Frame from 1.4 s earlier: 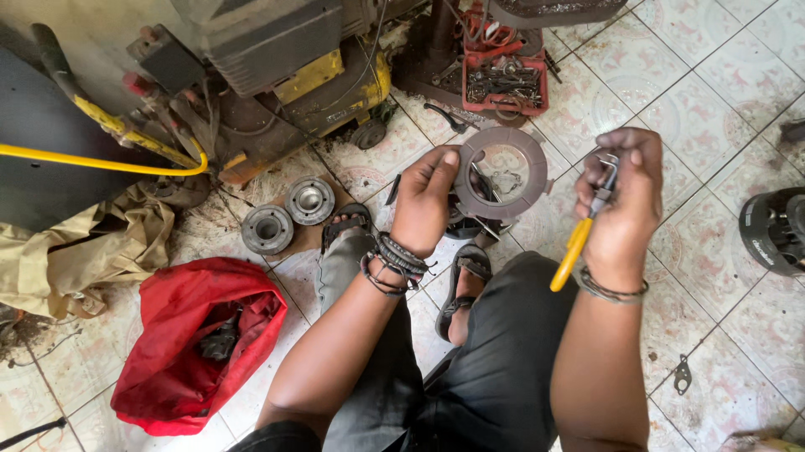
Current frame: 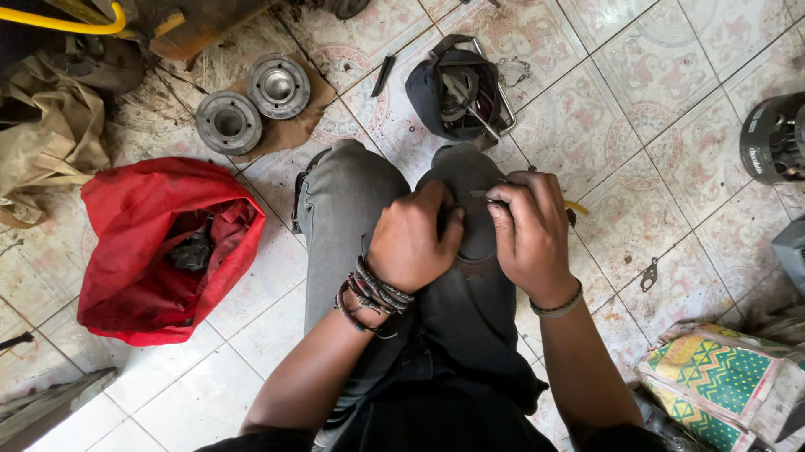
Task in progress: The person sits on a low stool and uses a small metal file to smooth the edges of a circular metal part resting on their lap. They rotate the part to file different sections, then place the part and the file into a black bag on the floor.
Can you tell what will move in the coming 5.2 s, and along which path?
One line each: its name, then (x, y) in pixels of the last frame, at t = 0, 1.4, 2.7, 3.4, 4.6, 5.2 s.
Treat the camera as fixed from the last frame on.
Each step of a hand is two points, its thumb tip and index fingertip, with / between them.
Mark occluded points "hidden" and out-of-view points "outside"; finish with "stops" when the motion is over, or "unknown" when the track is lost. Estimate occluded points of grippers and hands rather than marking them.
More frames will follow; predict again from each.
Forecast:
yellow-handled metal tool: (531, 201) (516, 205) stops
right hand: (495, 199)/(489, 196) (484, 204)/(477, 203) (481, 202)/(476, 202) (481, 200)/(474, 201) (480, 212)/(476, 214) (478, 213)/(473, 214)

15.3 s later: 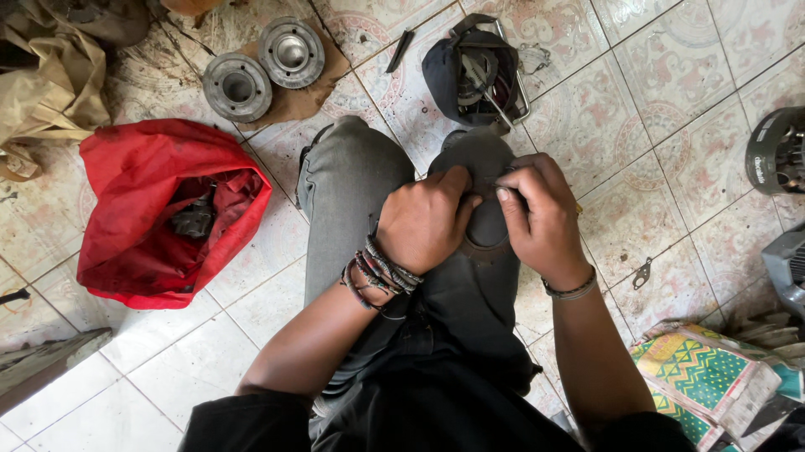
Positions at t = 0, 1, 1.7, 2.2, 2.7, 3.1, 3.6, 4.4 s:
yellow-handled metal tool: (536, 197) (548, 214) (528, 205) (527, 203) (530, 206) (537, 208) (537, 210) (542, 237)
left hand: (477, 202)/(463, 193) (482, 212)/(466, 195) (479, 213)/(465, 191) (478, 214)/(465, 191) (476, 213)/(464, 191) (477, 213)/(463, 192) (476, 215)/(463, 192) (477, 222)/(470, 187)
right hand: (502, 185)/(498, 185) (523, 197)/(519, 190) (502, 185)/(496, 182) (499, 188)/(495, 182) (499, 190)/(494, 184) (499, 193)/(495, 187) (497, 200)/(494, 196) (565, 202)/(560, 196)

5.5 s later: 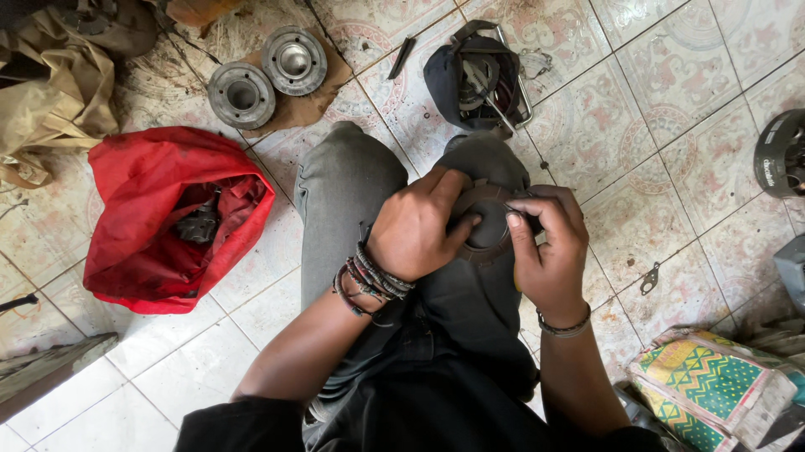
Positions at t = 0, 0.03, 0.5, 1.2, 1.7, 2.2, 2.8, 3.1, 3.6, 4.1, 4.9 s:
yellow-handled metal tool: (537, 223) (536, 223) (522, 207) (517, 207) (515, 216) (522, 218) (514, 210) (514, 210) (515, 209) (514, 209) (516, 216)
right hand: (517, 206)/(512, 201) (515, 205)/(510, 200) (499, 189)/(494, 188) (496, 189)/(491, 189) (492, 199)/(489, 199) (501, 192)/(496, 191) (493, 191)/(491, 189) (495, 189)/(491, 189) (496, 189)/(492, 190) (495, 192)/(489, 191) (494, 197)/(491, 196)

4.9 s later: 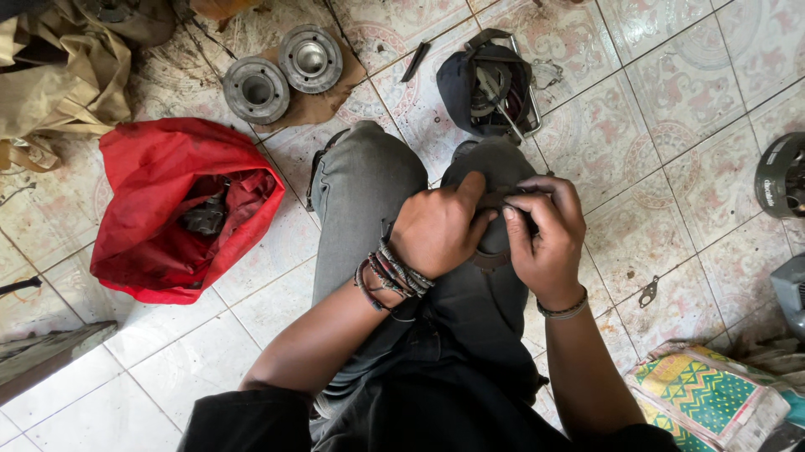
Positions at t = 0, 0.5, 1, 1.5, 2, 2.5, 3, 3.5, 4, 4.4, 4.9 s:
flat brown metal ring (clutch plate): (493, 231) (503, 228) (504, 227) (512, 219) (503, 231) stops
yellow-handled metal tool: (532, 221) (548, 243) (547, 251) (567, 229) (552, 221) (539, 213) (537, 219) (538, 222) (545, 219) (536, 218) (547, 223)
left hand: (490, 218)/(477, 198) (499, 215)/(496, 189) (488, 240)/(466, 210) (502, 208)/(500, 181) (495, 221)/(487, 189) (489, 219)/(481, 200) stops
right hand: (511, 202)/(508, 200) (569, 200)/(563, 202) (561, 212)/(558, 207) (543, 201)/(541, 197) (528, 197)/(525, 194) (516, 192)/(514, 192) (514, 199)/(512, 200) (513, 203)/(512, 204) (521, 198)/(518, 197) (515, 199)/(510, 200) (527, 179)/(523, 182)

